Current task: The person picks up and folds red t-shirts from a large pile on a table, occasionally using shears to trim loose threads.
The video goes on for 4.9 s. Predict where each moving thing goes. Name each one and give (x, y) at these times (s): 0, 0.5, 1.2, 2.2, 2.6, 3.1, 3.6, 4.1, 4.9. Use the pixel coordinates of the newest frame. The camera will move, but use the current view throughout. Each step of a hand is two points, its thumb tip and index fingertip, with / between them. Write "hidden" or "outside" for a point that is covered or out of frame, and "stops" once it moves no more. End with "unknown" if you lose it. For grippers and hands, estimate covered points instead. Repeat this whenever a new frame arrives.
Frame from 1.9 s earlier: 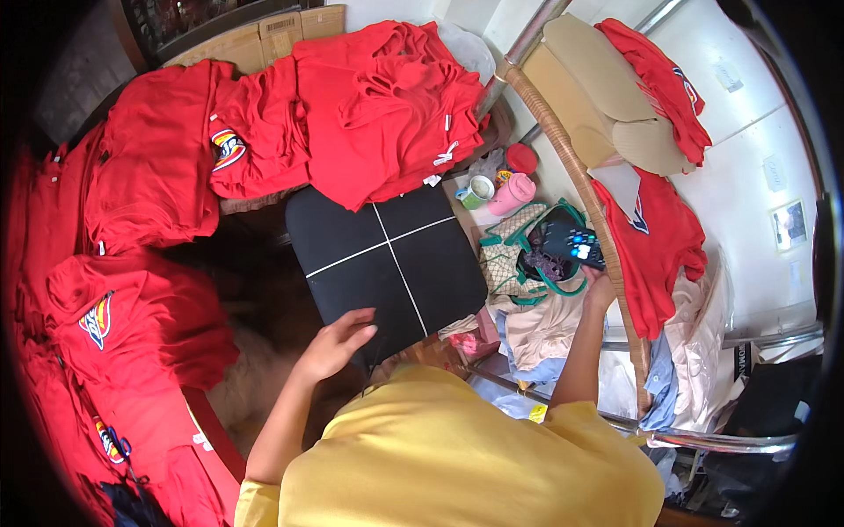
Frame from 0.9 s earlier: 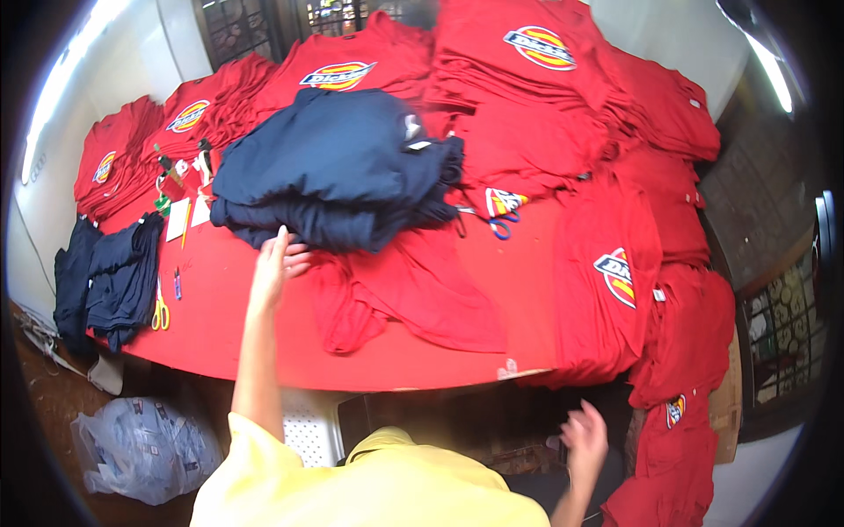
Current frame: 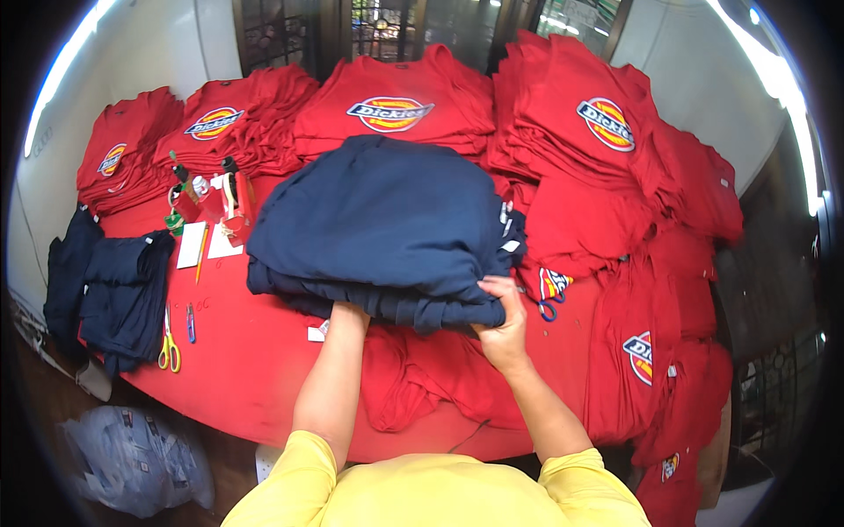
thick stack of navy shirts: (382, 231) (421, 282) (688, 280) (677, 340) (687, 347) (687, 347) (687, 347) (687, 347) hidden
stack of navy shirts: (394, 274) (394, 274) (394, 274) (394, 274) (395, 252) (381, 243) (590, 204) (751, 300) (658, 362)
loose bunch of red shirts: (422, 375) (422, 375) (422, 375) (422, 375) (422, 375) (422, 375) (422, 375) (422, 375) (406, 307)
left hand: (336, 242)/(361, 227) (322, 278)/(347, 269) (652, 252)/(662, 255) (617, 329)/(610, 314) (344, 327)/(309, 294) (323, 304)/(315, 248) (495, 98)/(518, 66) (717, 263)/(721, 258) (360, 329)/(339, 304)
right hand: (464, 311)/(475, 280) (499, 426)/(525, 389) (704, 390)/(697, 374) (688, 396)/(703, 392) (455, 320)/(470, 280) (421, 221)/(433, 198) (721, 209)/(725, 200) (767, 389)/(780, 380) (432, 277)/(422, 263)

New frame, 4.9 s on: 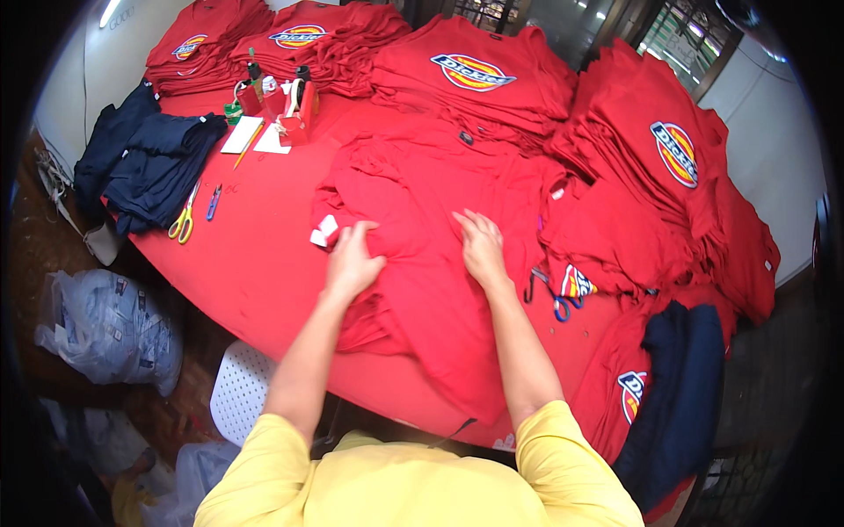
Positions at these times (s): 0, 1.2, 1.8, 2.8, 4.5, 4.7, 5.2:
blue-handled scissors: (559, 300) (559, 300) (559, 300) (559, 300) (420, 368) (437, 383) (409, 392)
black thread snips: (529, 289) (529, 289) (529, 289) (539, 336) (585, 338) stops
loose bunch of red shirts: (429, 257) (413, 228) (411, 242) (408, 249) (399, 239) (400, 241) (405, 229)
left hand: (376, 258)/(365, 227) (299, 183)/(288, 174) (295, 237)/(291, 200) (356, 336)/(352, 341) (365, 354)/(351, 354) (364, 353)/(353, 359) (365, 333)/(361, 311)
right hand: (464, 235)/(460, 218) (398, 295)/(409, 259) (429, 359)/(433, 327) (549, 349)/(552, 336) (426, 383)/(430, 351) (440, 402)/(444, 369) (421, 419)/(432, 380)

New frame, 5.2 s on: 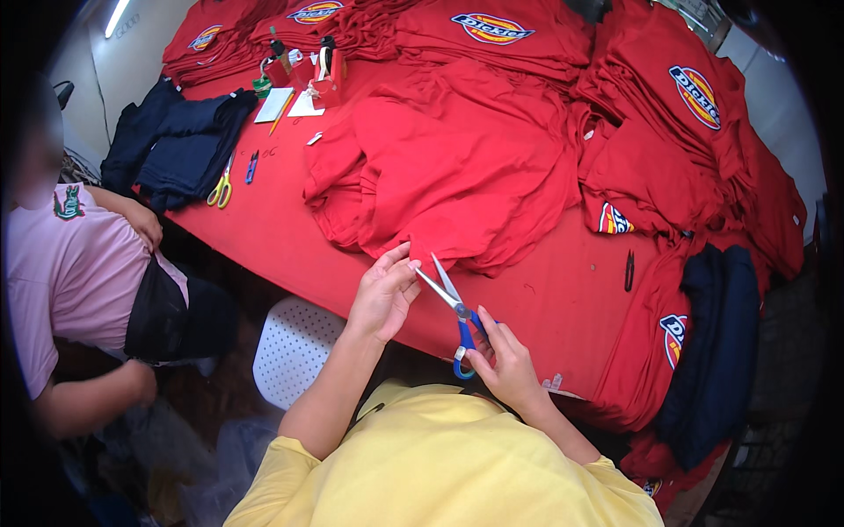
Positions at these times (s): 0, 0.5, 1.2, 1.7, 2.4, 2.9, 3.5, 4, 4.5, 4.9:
blue-handled scissors: (460, 312) (464, 313) (465, 320) (485, 276) (499, 277) (505, 272) (545, 296) (539, 269) (589, 304) (588, 304)
loose bunch of red shirts: (446, 169) (438, 174) (438, 175) (442, 190) (439, 190) (442, 186) (440, 203) (436, 201) (430, 206) (418, 186)
left hand: (413, 262)/(408, 245) (423, 275)/(417, 252) (427, 277)/(420, 256) (459, 321)/(457, 295) (451, 297)/(453, 279) (390, 171)/(410, 171) (303, 195)/(325, 176) (309, 223)/(322, 208) (255, 213)/(253, 211) (224, 185)/(228, 180)
right hand: (471, 353)/(482, 309) (473, 350)/(484, 307) (476, 353)/(479, 314) (467, 311)/(488, 273) (490, 312)/(506, 271) (486, 324)/(501, 266) (542, 333)/(544, 292) (548, 290)/(547, 263) (595, 323)/(602, 304) (465, 346)/(459, 334)

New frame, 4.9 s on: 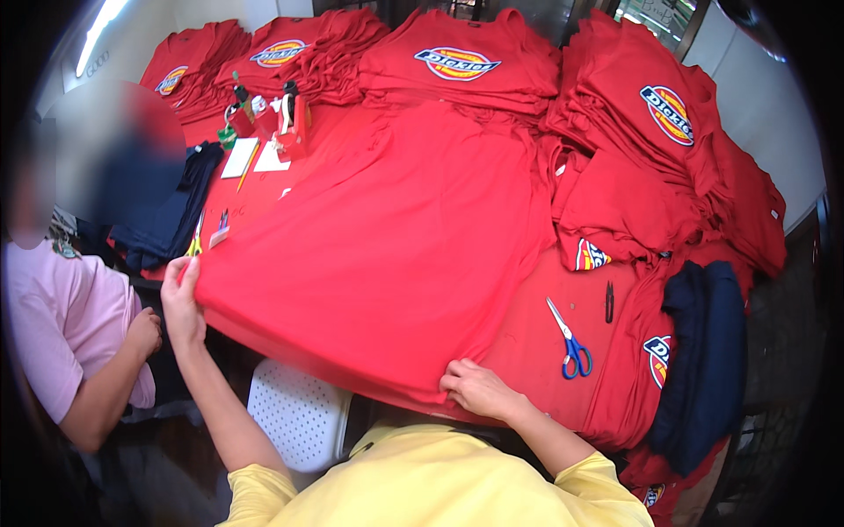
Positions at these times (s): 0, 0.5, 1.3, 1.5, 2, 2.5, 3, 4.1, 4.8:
blue-handled scissors: (570, 343) (570, 343) (570, 343) (570, 343) (570, 343) (570, 343) (574, 340) (437, 191) (405, 366)
loose bunch of red shirts: (389, 250) (401, 222) (404, 242) (400, 263) (392, 277) (382, 280) (390, 282) (367, 281) (400, 266)
left hand: (194, 260)/(197, 253) (196, 167)/(204, 159) (295, 259)/(287, 252) (309, 280)/(288, 273) (335, 304)/(318, 298) (283, 295)/(271, 297) (400, 419)/(395, 420) (289, 377)/(289, 363) (273, 267)/(271, 263)
right hand: (451, 398)/(443, 387) (443, 332)/(435, 323) (457, 334)/(453, 332) (455, 328)/(453, 307) (435, 261)/(445, 227) (409, 323)/(406, 287) (575, 358)/(582, 337) (435, 216)/(437, 200) (430, 387)/(418, 355)

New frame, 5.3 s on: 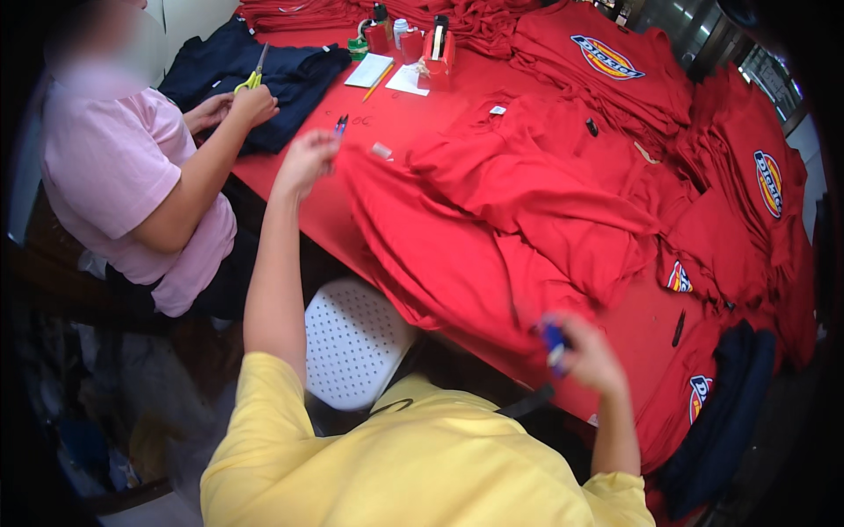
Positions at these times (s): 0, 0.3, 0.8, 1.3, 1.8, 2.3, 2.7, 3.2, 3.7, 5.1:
blue-handled scissors: (554, 343) (643, 272) (514, 350) (535, 364) (552, 332) (520, 343) (495, 365) (671, 309) (666, 372) (666, 372)
loose bunch of red shirts: (501, 224) (520, 210) (502, 228) (504, 229) (505, 236) (509, 237) (500, 229) (553, 211) (543, 204) (577, 252)
left hand: (336, 140)/(340, 130) (371, 141)/(356, 132) (342, 171)/(342, 162) (340, 158)/(342, 145) (376, 163)/(363, 145) (363, 172)/(359, 172) (354, 153)/(362, 154) (448, 132)/(453, 96) (470, 179)/(513, 139) (413, 320)/(460, 303)
right hand: (562, 351)/(559, 319) (632, 283)/(653, 252) (518, 368)/(518, 332) (538, 386)/(541, 345) (555, 344)/(573, 307) (525, 373)/(531, 331) (513, 385)/(506, 351) (659, 315)/(672, 307) (646, 334)/(669, 317) (586, 142)/(588, 131)

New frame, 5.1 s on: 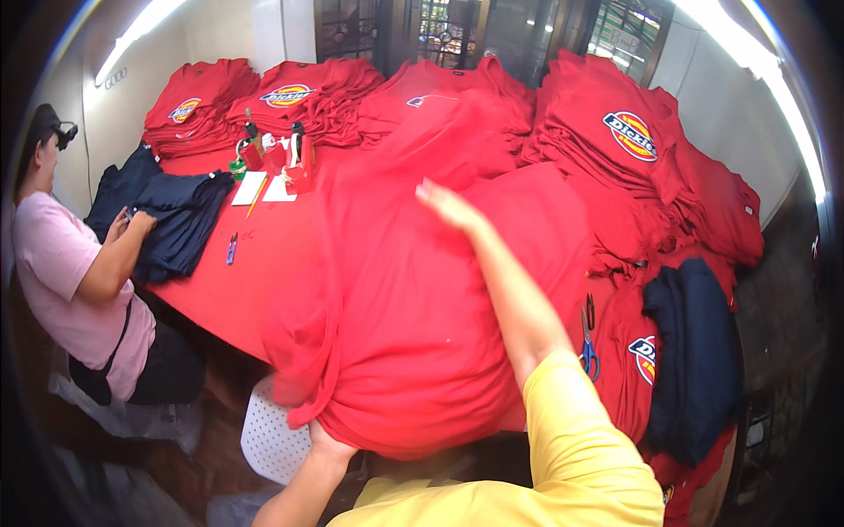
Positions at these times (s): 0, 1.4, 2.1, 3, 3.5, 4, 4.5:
loose bunch of red shirts: (429, 290) (421, 329) (421, 259) stops
red sleeveless shirt: hidden hidden (416, 363) (423, 372) (419, 359) (433, 338) (434, 338)
left hand: (300, 386)/(339, 365) (326, 349)/(315, 349) (272, 256)/(278, 249) (270, 406)/(263, 372) (375, 393)/(366, 373) (379, 238)/(372, 239) (356, 278)/(363, 279)
right hand: (410, 195)/(419, 184) (523, 352)/(524, 362) (547, 243)/(540, 233) (584, 401)/(593, 364) (485, 354)/(481, 342) (523, 260)/(528, 266) (528, 302)/(521, 300)

